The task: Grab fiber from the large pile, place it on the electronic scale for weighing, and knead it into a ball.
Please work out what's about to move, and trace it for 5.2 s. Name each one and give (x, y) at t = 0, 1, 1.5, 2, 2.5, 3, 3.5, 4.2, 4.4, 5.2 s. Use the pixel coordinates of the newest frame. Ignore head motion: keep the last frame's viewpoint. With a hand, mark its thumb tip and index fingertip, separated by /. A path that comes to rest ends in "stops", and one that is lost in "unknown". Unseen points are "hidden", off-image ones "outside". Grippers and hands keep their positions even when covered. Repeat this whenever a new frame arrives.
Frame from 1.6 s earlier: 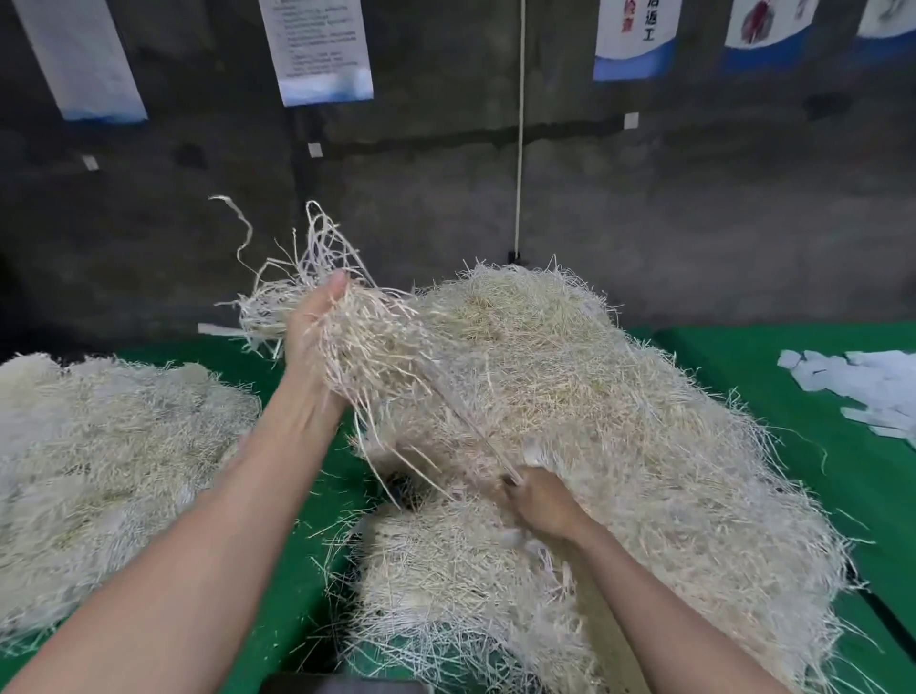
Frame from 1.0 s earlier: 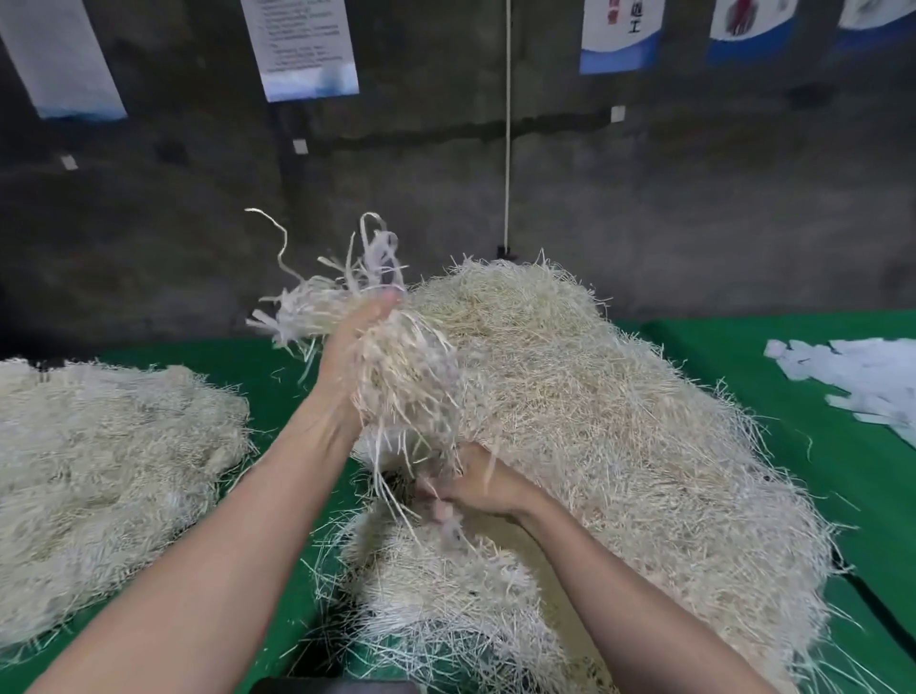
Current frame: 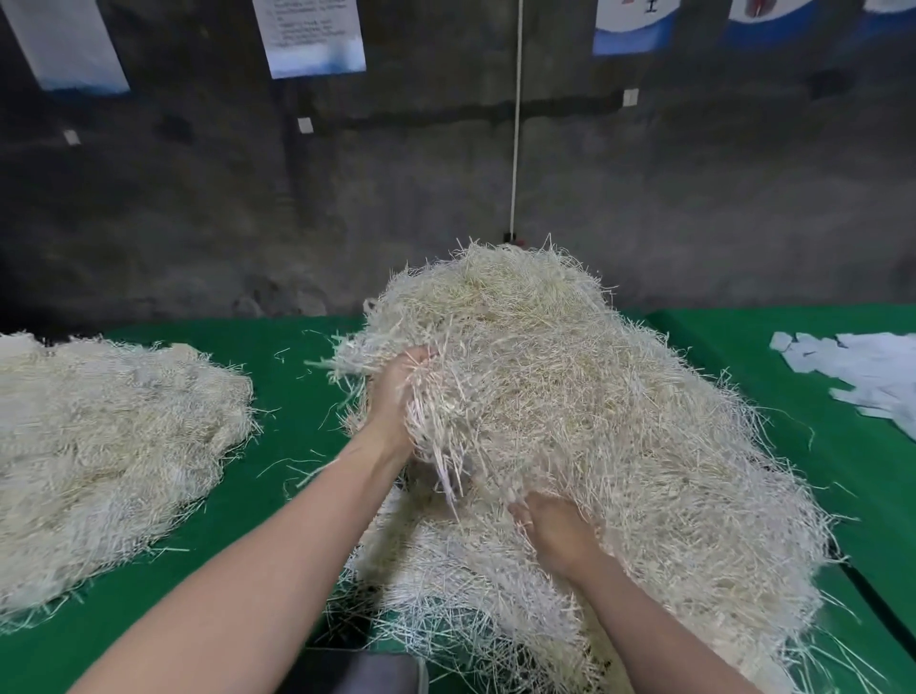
pale straw fiber ball: (426, 393) (341, 393) (375, 572) (357, 468) (323, 527) (319, 602) (370, 560) (346, 655) outside outside
left hand: (435, 349)/(433, 352) (311, 355)/(341, 374) (338, 584)/(344, 545) (240, 536)/(303, 524) (266, 469)/(341, 494) (278, 529)/(301, 551) (248, 539)/(291, 557) (299, 563)/(358, 564) (301, 583)/(360, 574) (300, 685)/(298, 627)
right hand: (512, 505)/(522, 512) (380, 371)/(351, 395) (352, 505)/(317, 530) (365, 478)/(372, 453) (302, 525)/(276, 528) (266, 566)/(314, 547) (364, 489)/(407, 502) (320, 557)/(385, 512) (287, 586)/(300, 527) outside/(379, 658)

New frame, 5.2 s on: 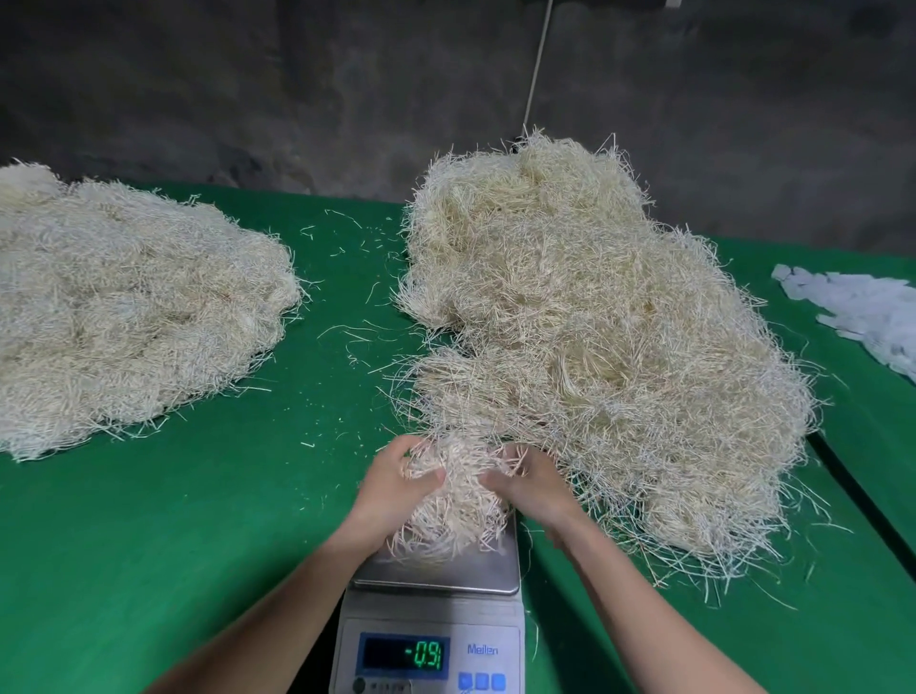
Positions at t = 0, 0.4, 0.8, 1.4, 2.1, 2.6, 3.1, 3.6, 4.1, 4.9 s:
pale straw fiber ball: (454, 497) (443, 512) stops
small tuft of pale straw fiber: hidden hidden hidden hidden hidden hidden (614, 361) (597, 323) (566, 298) (507, 236)
left hand: (445, 468)/(430, 433) (424, 466)/(438, 445) (421, 447)/(431, 410) (418, 417)/(427, 404) (430, 420)/(437, 411) (449, 411)/(459, 404) (562, 368)/(563, 345) (567, 304)/(577, 301) (549, 282)/(555, 286) (510, 222)/(523, 225)
right hand: (477, 475)/(496, 458) (467, 485)/(486, 471) (486, 463)/(502, 395) (507, 446)/(499, 402) (502, 450)/(491, 411) (563, 430)/(562, 397) (611, 364)/(621, 383) (648, 295)/(645, 285) (616, 302)/(618, 294) (563, 381)/(561, 383)

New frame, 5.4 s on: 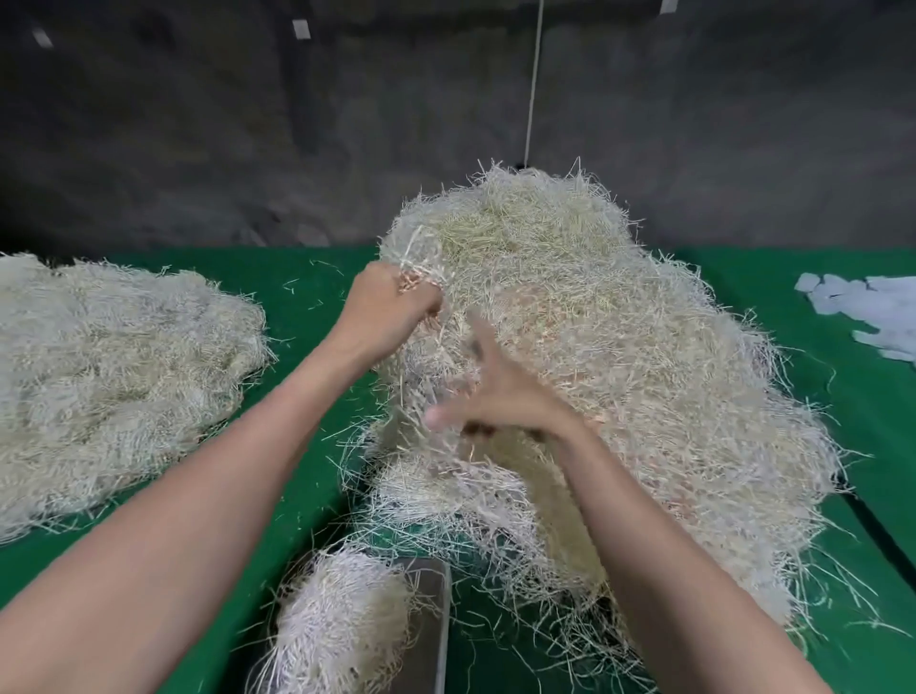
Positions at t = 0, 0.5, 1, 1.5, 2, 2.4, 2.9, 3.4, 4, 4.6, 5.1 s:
pale straw fiber ball: (341, 624) (341, 624) (341, 624) (341, 624) (341, 624) (341, 624) (341, 624) (341, 624) (341, 624) (316, 660) (242, 693)
small tuft of pale straw fiber: (419, 301) (469, 400) (432, 343) (406, 299) (428, 336) (367, 259) (379, 368) (297, 415) (321, 540) hidden hidden
left hand: (431, 301)/(414, 313) (476, 391)/(480, 401) (428, 299)/(424, 297) (419, 251)/(415, 270) (438, 320)/(428, 329) (405, 260)/(403, 249) (397, 349)/(418, 344) (247, 446)/(252, 435) (310, 530)/(299, 504) (314, 607)/(344, 544) (316, 611)/(328, 533)
right hand: (424, 426)/(453, 327) (506, 443)/(504, 404) (559, 437)/(557, 423) (439, 429)/(451, 347) (499, 391)/(496, 407) (559, 468)/(556, 471) (361, 406)/(375, 340) (347, 412)/(332, 414) (360, 551)/(349, 539) (374, 626)/(345, 549) (308, 682)/(320, 551)

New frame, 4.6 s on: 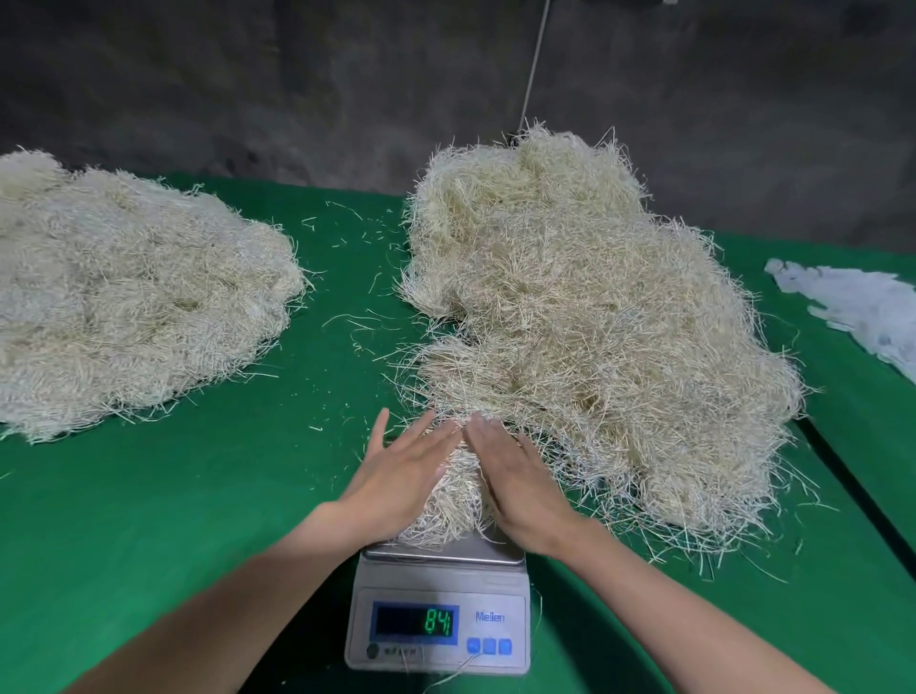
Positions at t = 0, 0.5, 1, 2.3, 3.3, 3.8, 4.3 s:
pale straw fiber ball: (451, 494) (453, 479) (453, 479) (441, 490) (498, 390) (491, 390) (494, 367)
left hand: (441, 459)/(460, 416) (459, 453)/(461, 399) (432, 389)/(440, 361) (436, 462)/(421, 417) (469, 330)/(474, 339) (468, 322)/(464, 336) (482, 318)/(490, 340)
right hand: (487, 476)/(469, 415) (467, 495)/(463, 408) (492, 433)/(478, 372) (435, 534)/(424, 443) (478, 319)/(494, 295) (479, 310)/(480, 281) (498, 321)/(488, 355)

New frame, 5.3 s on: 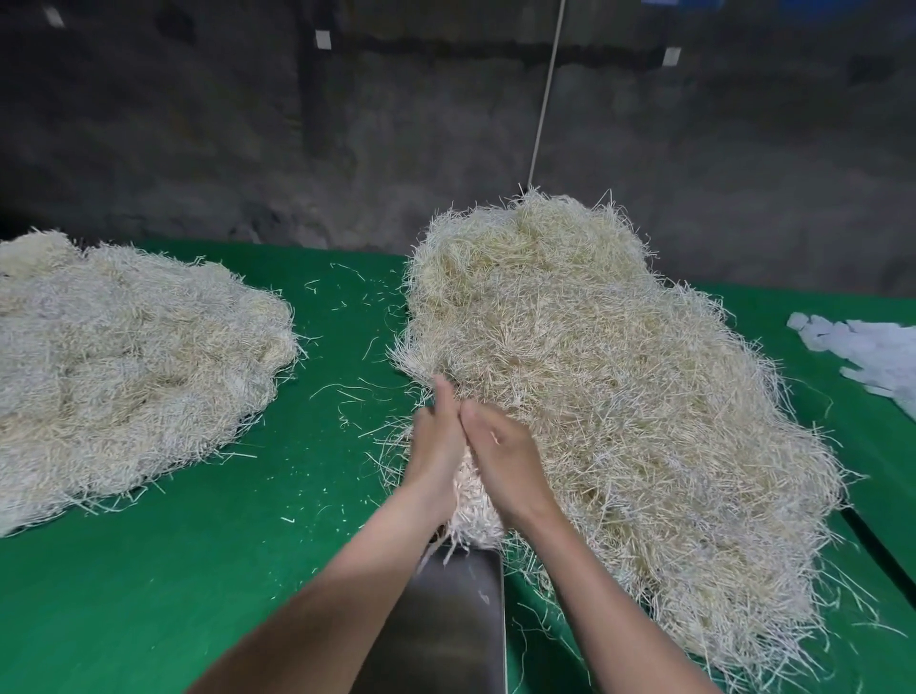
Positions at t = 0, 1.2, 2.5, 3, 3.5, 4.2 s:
pale straw fiber ball: (471, 494) (475, 484) (494, 466) (494, 472) (536, 441) (515, 453)
left hand: (445, 373)/(457, 397) (469, 416)/(479, 432) (470, 388)/(493, 413) (507, 390)/(512, 399) (474, 368)/(466, 354) (488, 386)/(512, 415)
right hand: (451, 407)/(434, 397) (494, 421)/(483, 455) (512, 442)/(493, 454) (467, 424)/(496, 364) (534, 389)/(549, 381) (541, 368)/(529, 408)

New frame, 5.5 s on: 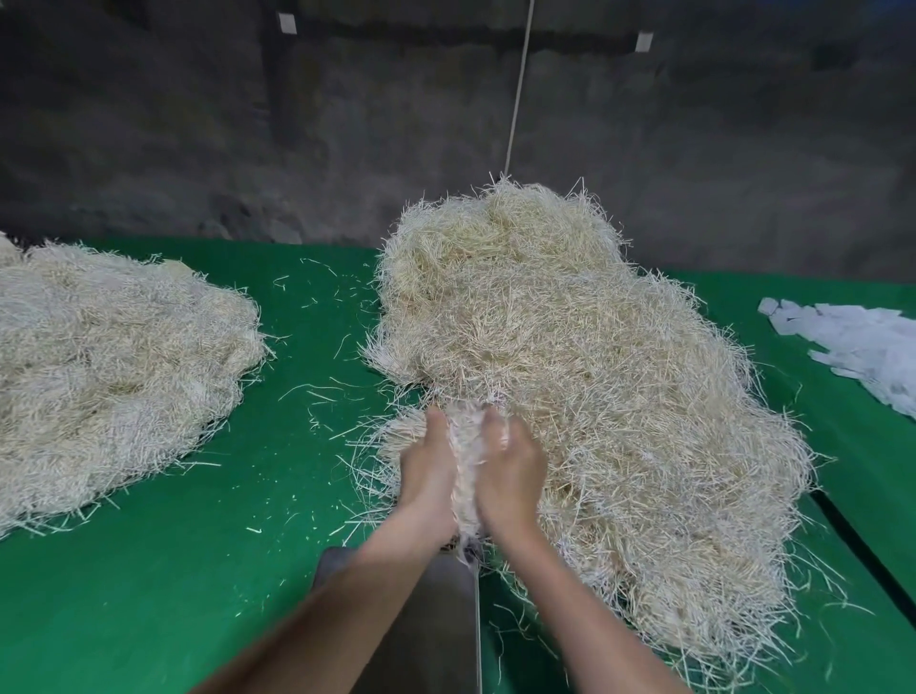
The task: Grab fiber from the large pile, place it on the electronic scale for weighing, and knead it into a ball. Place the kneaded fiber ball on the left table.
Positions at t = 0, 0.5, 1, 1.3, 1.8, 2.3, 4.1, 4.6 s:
pale straw fiber ball: (467, 469) (481, 447) (458, 492) (453, 465) (472, 474) (442, 460) hidden hidden
left hand: (438, 399)/(465, 432) (452, 396)/(443, 391) (454, 415)/(464, 429) (437, 414)/(452, 440) (463, 397)/(451, 400) (441, 479)/(403, 434) unknown
right hand: (488, 414)/(474, 435) (507, 394)/(535, 398) (470, 425)/(452, 447) (466, 431)/(457, 450) (484, 425)/(510, 425) (463, 437)/(485, 436) unknown

